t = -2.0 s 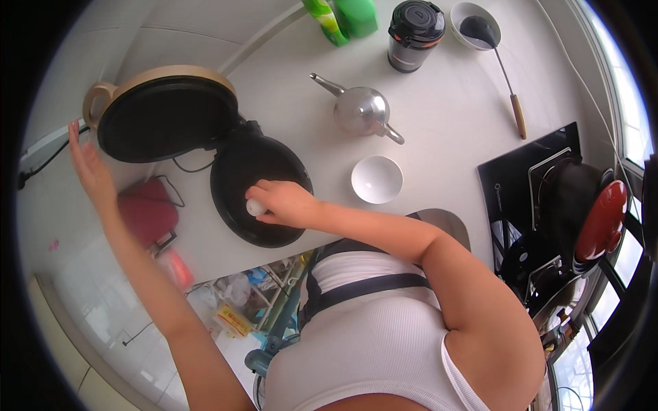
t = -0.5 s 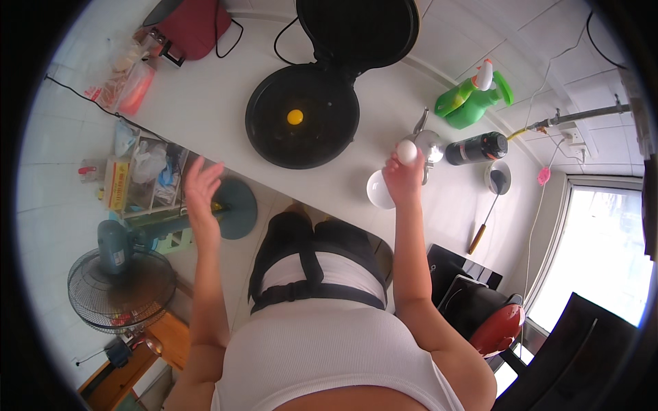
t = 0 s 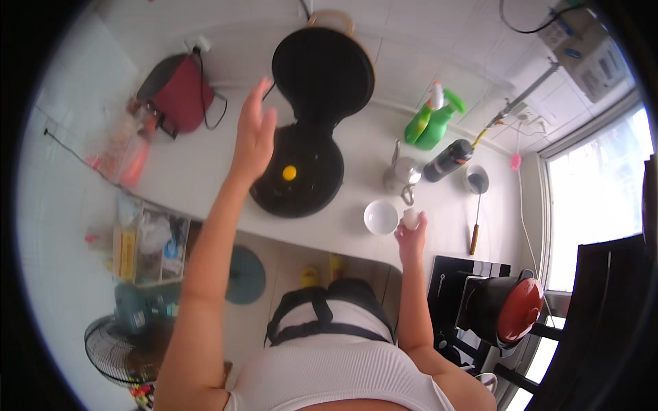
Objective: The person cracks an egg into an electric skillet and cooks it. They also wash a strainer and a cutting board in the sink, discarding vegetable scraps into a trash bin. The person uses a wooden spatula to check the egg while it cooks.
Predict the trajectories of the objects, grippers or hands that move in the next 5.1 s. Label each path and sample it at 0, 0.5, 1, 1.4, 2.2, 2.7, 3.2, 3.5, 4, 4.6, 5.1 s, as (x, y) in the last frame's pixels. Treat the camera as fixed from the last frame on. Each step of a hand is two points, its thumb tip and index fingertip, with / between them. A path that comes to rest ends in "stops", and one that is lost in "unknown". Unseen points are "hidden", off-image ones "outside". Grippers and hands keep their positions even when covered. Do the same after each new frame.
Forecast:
white eggshell: (411, 218) (409, 239) (427, 236) (404, 219) (390, 283) (413, 386) outside outside outside outside outside
electric skillet with tan lid: (311, 128) (309, 121) (302, 130) (284, 161) (289, 161) (291, 173) stops
left hand: (274, 109)/(266, 81) (353, 18)/(341, 6) (332, 28)/(321, 23) (269, 213)/(253, 204) (293, 219)/(280, 219) (284, 244)/(294, 234) outside outside outside outside outside
right hand: (424, 212)/(407, 213) (422, 234)/(407, 235) (438, 231)/(425, 232) (408, 212)/(401, 212) (401, 281)/(386, 279) (420, 409)/(419, 393) outside outside outside outside outside

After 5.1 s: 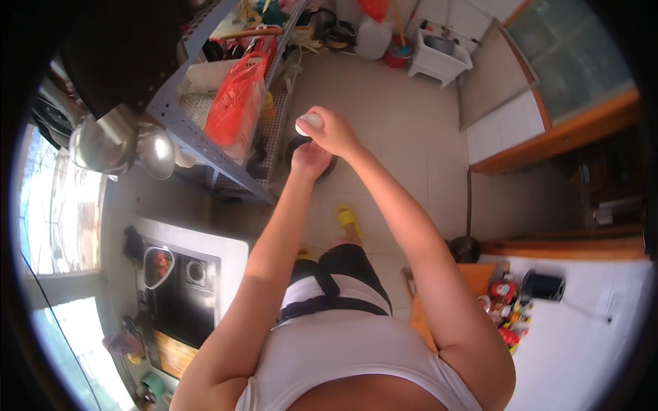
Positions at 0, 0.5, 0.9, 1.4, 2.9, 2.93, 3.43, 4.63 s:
white eggshell: (308, 124) (316, 137) hidden hidden hidden hidden hidden hidden
left hand: (304, 142)/(318, 132) (270, 194)/(277, 182) (227, 291)/(221, 276) (189, 349)/(182, 339) (186, 325)/(186, 311) (187, 326)/(186, 313) (182, 327)/(181, 309) (187, 321)/(189, 304)
right hand: (295, 125)/(306, 121) (308, 120)/(318, 121) (287, 132)/(293, 142) (143, 315)/(137, 309) (188, 337)/(185, 319) (188, 340)/(185, 322) (178, 327)/(184, 311) (186, 322)/(194, 309)

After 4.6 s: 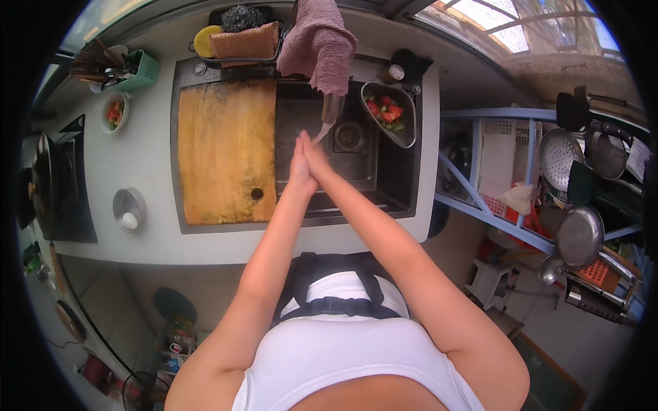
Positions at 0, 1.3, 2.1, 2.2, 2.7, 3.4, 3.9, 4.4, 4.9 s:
left hand: (296, 138)/(318, 138) (294, 109)/(300, 102) (307, 173)/(319, 151) (333, 173)/(339, 145) (391, 270)/(391, 256) (433, 287)/(435, 273) (435, 268)/(429, 252) (426, 288)/(422, 275) (418, 227)/(414, 226)
right hand: (294, 138)/(304, 139) (352, 190)/(351, 184) (346, 184)/(342, 166) (348, 172)/(351, 151) (409, 287)/(421, 279) (392, 332)/(376, 328) (452, 281)/(452, 279) (428, 223)/(430, 221) (438, 243)/(439, 244)

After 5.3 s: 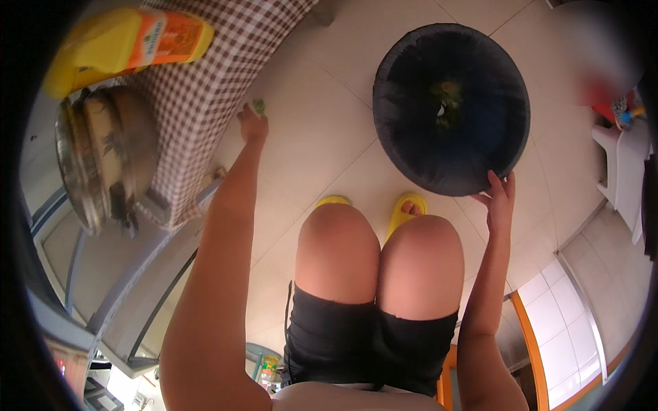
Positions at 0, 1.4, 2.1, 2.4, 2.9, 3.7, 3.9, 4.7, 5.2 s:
blue trash bin with black liner: (450, 110) (443, 98) stops
right hand: (491, 170)/(496, 162) outside outside (145, 402)/(145, 400) (69, 313)/(67, 313) (90, 308)/(92, 305) (103, 321)/(104, 315) (95, 310)/(98, 301) (127, 344)/(118, 335)

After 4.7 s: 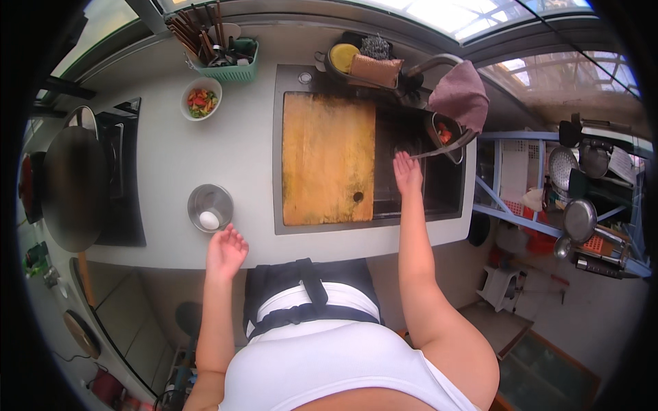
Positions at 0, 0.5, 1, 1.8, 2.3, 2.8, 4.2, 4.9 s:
left hand: (227, 230)/(231, 225) (244, 224)/(250, 221) (226, 235)/(232, 230) (247, 245)/(252, 240) (248, 245)/(253, 240) (237, 231)/(243, 226) (403, 141)/(409, 153) (384, 146)/(394, 155)
right hand: (418, 157)/(403, 151) (281, 189)/(289, 163) (422, 149)/(405, 142) (415, 157)/(403, 151) (348, 148)/(365, 133) (309, 97)/(333, 80) (406, 172)/(409, 162) (399, 171)/(396, 159)

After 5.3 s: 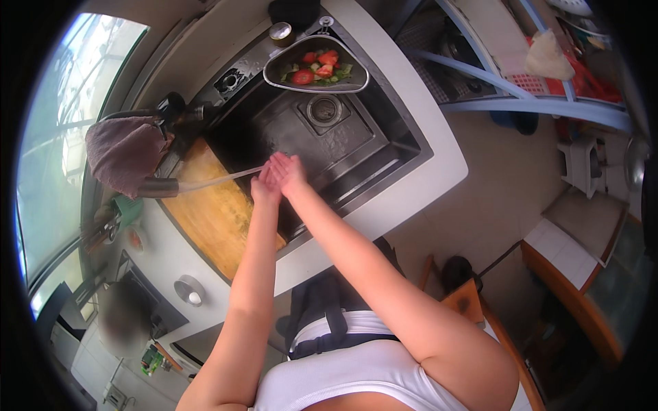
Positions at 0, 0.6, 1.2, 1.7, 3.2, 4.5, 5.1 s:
triangular sink strainer with scraps: (316, 67) (316, 67) (316, 67) (316, 67) (316, 67) (317, 40) (346, 174)
steel sink faucet: (180, 139) (180, 139) (180, 139) (207, 146) (158, 191) stops
left hand: (252, 172)/(270, 158) (259, 155)/(279, 146) (247, 168)/(271, 149) (243, 206)/(275, 190) (297, 204)/(275, 190) (297, 281)/(281, 272) (302, 283)/(286, 271)
right hand: (294, 151)/(278, 150) (257, 162)/(275, 148) (250, 173)/(268, 150) (225, 105)/(217, 106) (329, 155)/(321, 141) (370, 48)/(365, 41) (391, 162)/(381, 161)

